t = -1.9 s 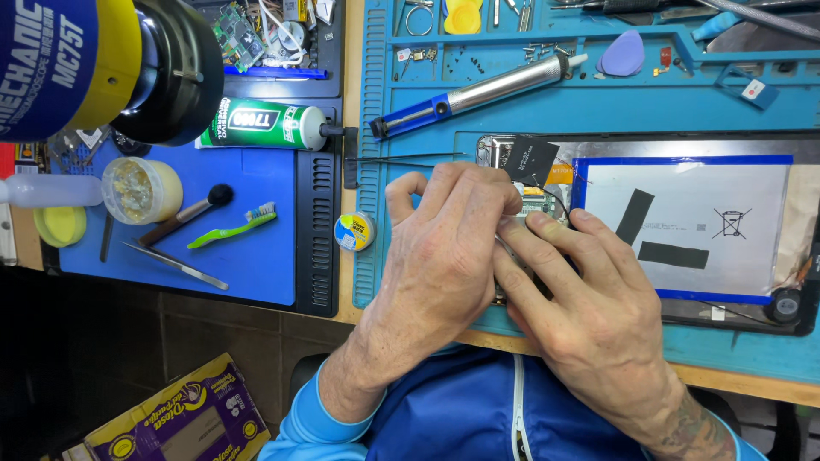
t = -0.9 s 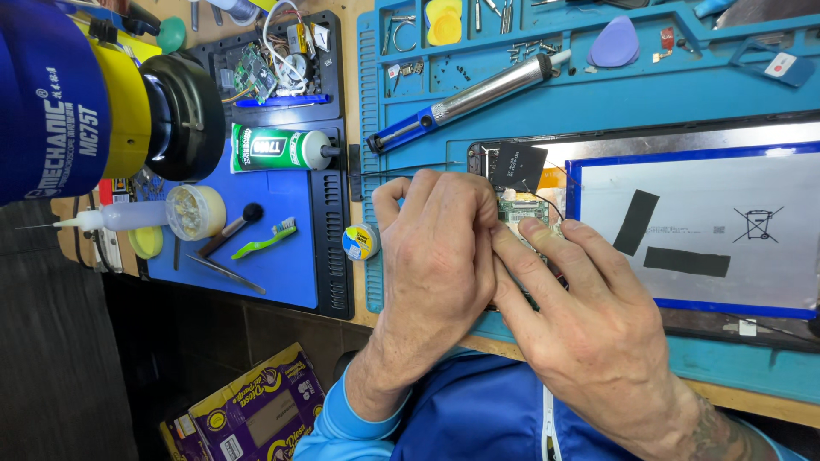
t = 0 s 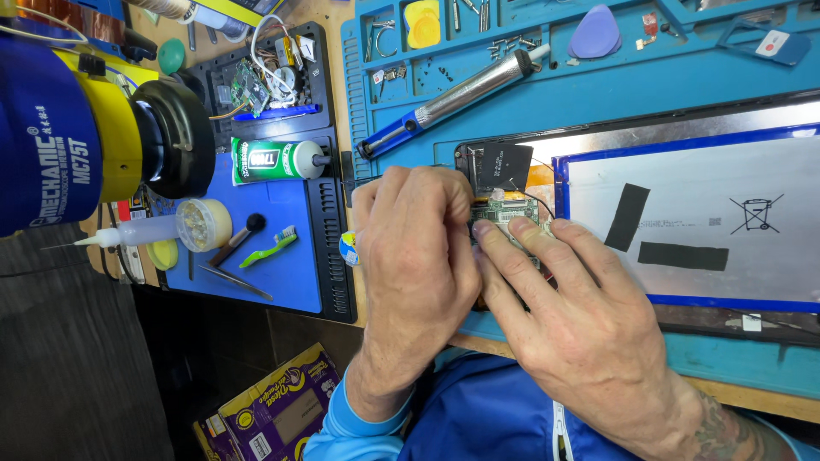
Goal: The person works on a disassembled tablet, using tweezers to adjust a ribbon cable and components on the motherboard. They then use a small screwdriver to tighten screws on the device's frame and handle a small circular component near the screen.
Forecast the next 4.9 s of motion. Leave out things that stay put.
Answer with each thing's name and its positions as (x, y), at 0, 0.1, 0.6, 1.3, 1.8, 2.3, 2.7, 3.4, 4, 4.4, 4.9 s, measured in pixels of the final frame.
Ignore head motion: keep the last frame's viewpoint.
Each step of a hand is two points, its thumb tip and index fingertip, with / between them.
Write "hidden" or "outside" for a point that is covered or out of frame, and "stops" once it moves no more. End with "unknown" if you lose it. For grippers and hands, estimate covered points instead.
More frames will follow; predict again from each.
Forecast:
left hand: (438, 227)/(453, 228) (443, 216)/(455, 238) (459, 212)/(455, 236) (460, 203)/(457, 182) (466, 191)/(474, 169) (495, 198)/(489, 220) (450, 176)/(463, 153) (491, 179)/(480, 173) (441, 178)/(450, 178) (477, 189)/(484, 187) (527, 176)/(508, 156)
right hand: (501, 274)/(484, 250) (498, 277)/(482, 251) (498, 272)/(477, 243) (497, 267)/(480, 252) (496, 269)/(481, 259) (502, 268)/(493, 259) (491, 275)/(477, 259) (538, 261)/(527, 232) (559, 151)/(574, 154) (537, 166)/(544, 176) (550, 165)/(563, 171)

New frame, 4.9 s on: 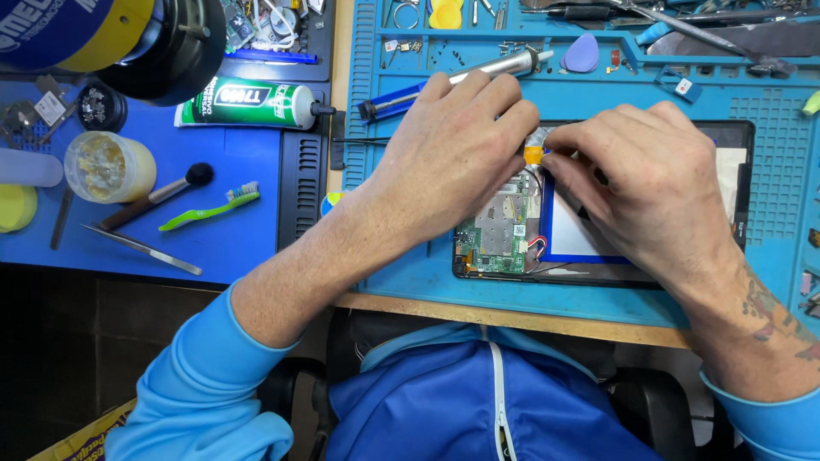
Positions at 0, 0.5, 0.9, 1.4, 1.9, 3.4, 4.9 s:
left hand: (520, 156)/(513, 133) (530, 169)/(517, 189) (526, 172)/(526, 202) (543, 149)/(531, 177) (559, 154)/(526, 172) (488, 129)/(482, 150) (474, 115)/(469, 120)
right hand: (548, 145)/(560, 150) (567, 149)/(578, 137) (567, 143)/(578, 145) (548, 186)/(565, 185) (545, 185)/(560, 192) (564, 146)/(586, 158) (569, 144)/(542, 163)

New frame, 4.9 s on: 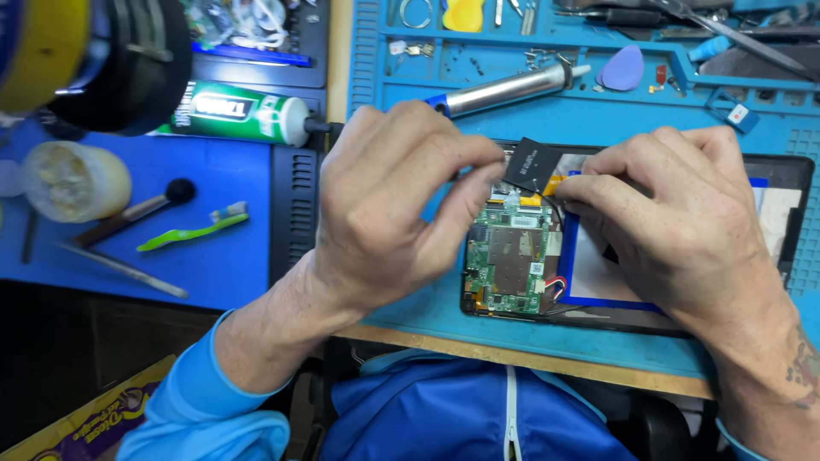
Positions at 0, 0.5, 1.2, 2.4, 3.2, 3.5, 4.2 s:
black fine-tipped tweezers: hidden (405, 164) (775, 148) (692, 135) (680, 144) (678, 148) (656, 187)
left hand: (495, 156)/(488, 159) (360, 163)/(369, 187) (577, 166)/(575, 161) (589, 171)/(579, 181) (582, 171)/(566, 181) (579, 169)/(563, 181) (532, 142)/(548, 165)
right hand: (596, 170)/(563, 191) (609, 165)/(609, 154) (788, 141)/(779, 100) (667, 138)/(706, 120) (692, 135)/(699, 119) (699, 133)/(709, 118) (632, 172)/(668, 165)

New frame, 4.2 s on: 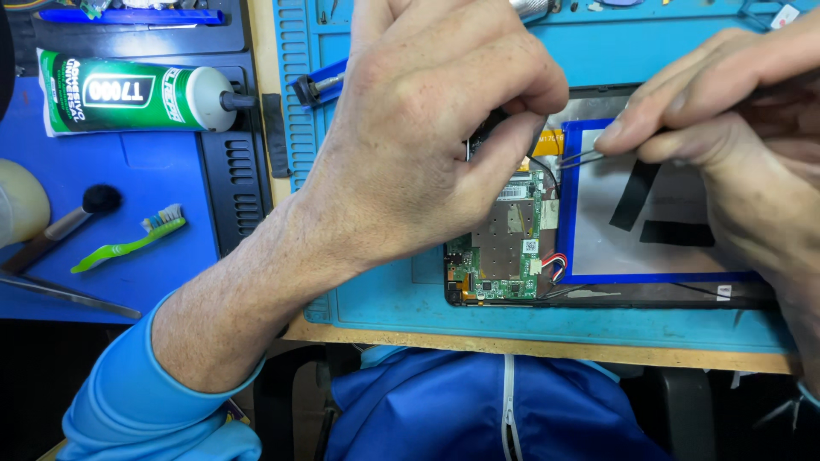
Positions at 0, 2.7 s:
black fine-tipped tweezers: (679, 131) (699, 175)
right hand: (647, 115)/(696, 100) (725, 154)/(660, 166)

